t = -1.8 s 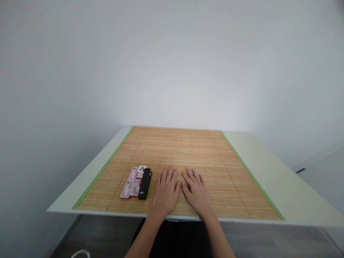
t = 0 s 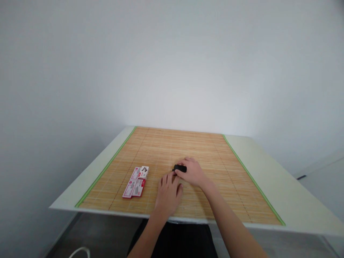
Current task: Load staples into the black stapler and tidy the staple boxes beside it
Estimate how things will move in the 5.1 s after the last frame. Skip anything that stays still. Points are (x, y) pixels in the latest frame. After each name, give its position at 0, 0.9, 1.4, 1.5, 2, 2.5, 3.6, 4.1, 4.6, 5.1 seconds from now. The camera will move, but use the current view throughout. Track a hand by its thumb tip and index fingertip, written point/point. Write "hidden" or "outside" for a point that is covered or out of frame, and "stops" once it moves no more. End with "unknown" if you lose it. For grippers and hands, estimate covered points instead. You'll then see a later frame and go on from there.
black stapler: (183, 170) (193, 171) stops
red and white sliding staple box: (139, 188) (139, 188) (140, 186) (146, 187) (185, 193) (187, 192) (176, 194) (180, 194) (182, 190) (182, 189)
left hand: (180, 185)/(182, 176) (179, 183)/(181, 174) (142, 191)/(142, 183) (147, 193)/(149, 184) (186, 198)/(189, 184) (187, 201)/(187, 179) (177, 201)/(176, 192) (182, 200)/(182, 190) (185, 194)/(185, 189) (182, 189)/(184, 190)
right hand: (178, 171)/(178, 166) (216, 170)/(211, 170) (224, 190)/(218, 186) (215, 193)/(209, 190) (196, 192)/(192, 194) (202, 187)/(195, 192) (190, 187)/(188, 194) (193, 187)/(190, 195) (194, 189)/(190, 188) (190, 189)/(190, 191)

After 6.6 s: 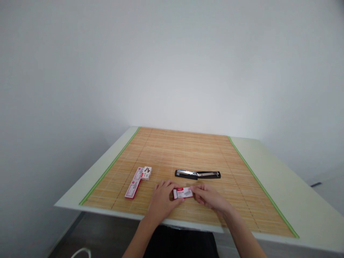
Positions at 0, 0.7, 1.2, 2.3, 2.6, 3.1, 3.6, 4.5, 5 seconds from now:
black stapler: (197, 175) (197, 175) (197, 175) (197, 175) (197, 175) (197, 175) (197, 175) (203, 186) (203, 187)
red and white sliding staple box: (184, 193) (190, 193) (182, 193) (189, 192) (189, 193) (190, 194) (190, 195) (193, 200) (193, 200)
strip of silver staples: hidden (183, 192) (183, 193) hidden hidden hidden hidden (189, 185) (189, 185)
left hand: (183, 200)/(182, 190) (180, 199)/(178, 191) (180, 200)/(180, 191) (180, 201)/(180, 189) (185, 201)/(184, 190) (184, 199)/(184, 191) (187, 202)/(189, 192) (188, 190)/(186, 183) (189, 192)/(187, 184)
right hand: (190, 188)/(195, 199) (198, 190)/(202, 196) (184, 194)/(182, 194) (197, 196)/(198, 190) (194, 199)/(193, 191) (196, 200)/(194, 192) (194, 201)/(192, 194) (191, 186)/(190, 186) (192, 186)/(191, 186)

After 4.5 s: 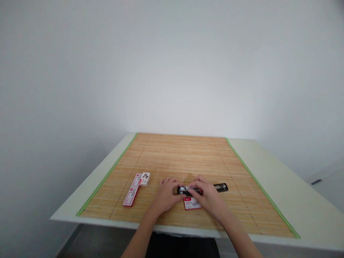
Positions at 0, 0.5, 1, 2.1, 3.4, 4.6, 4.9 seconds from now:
black stapler: (201, 189) (201, 190) (201, 191) (189, 189) (206, 189) (200, 193) (200, 193)
red and white sliding staple box: (192, 204) (192, 204) (192, 204) (192, 204) (193, 196) (192, 199) (192, 199)
left hand: (187, 194)/(185, 187) (187, 196)/(185, 188) (187, 196)/(185, 187) (187, 195)/(185, 187) (194, 198)/(194, 195) (195, 212)/(197, 191) (193, 215)/(190, 185)
right hand: (189, 189)/(188, 190) (190, 190)/(189, 189) (195, 188)/(194, 193) (187, 192)/(185, 187) (204, 187)/(205, 187) (202, 192)/(198, 188) (202, 192)/(199, 188)

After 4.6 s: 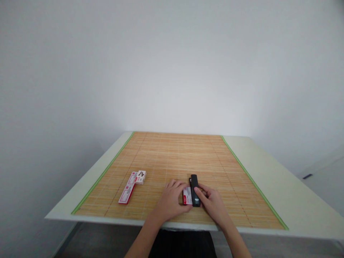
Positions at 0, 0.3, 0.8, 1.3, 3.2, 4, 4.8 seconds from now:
red-bordered staple box: (132, 179) (132, 179) (132, 180) (168, 181) (188, 195) hidden hidden
red-bordered staple box: (126, 195) (126, 195) (126, 195) (126, 195) hidden (188, 193) (188, 193)
small white box with black picture: (141, 177) (141, 177) (141, 177) (141, 177) (141, 177) (141, 177) (156, 183)
left hand: (190, 208)/(192, 188) (187, 211)/(185, 182) (134, 184)/(131, 172) (170, 185)/(168, 173) unknown

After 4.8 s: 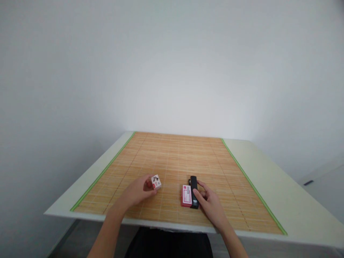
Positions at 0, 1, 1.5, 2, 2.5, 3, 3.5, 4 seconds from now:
black stapler: (194, 191) (194, 191) (195, 190) (194, 191) (195, 192) (208, 191) (234, 190) (233, 190)
red-bordered staple box: (187, 194) (187, 194) (187, 194) (187, 195) (188, 196) (202, 195) (228, 195) (228, 194)
small white box with black picture: (156, 182) (184, 179) (184, 179) (187, 179) (187, 181) (198, 180) (222, 180) (222, 180)
left hand: (158, 189)/(157, 176) (181, 187)/(184, 174) (182, 191)/(185, 179) (185, 193)/(186, 182) (186, 195)/(187, 184) (200, 193)/(203, 184) (220, 199)/(225, 185) (224, 205)/(224, 184)
right hand: (196, 190)/(196, 182) (196, 189)/(195, 182) (196, 205)/(198, 189) (191, 209)/(196, 191) (190, 209)/(195, 191) (207, 208)/(208, 189) (235, 207)/(234, 190) (233, 207)/(233, 191)

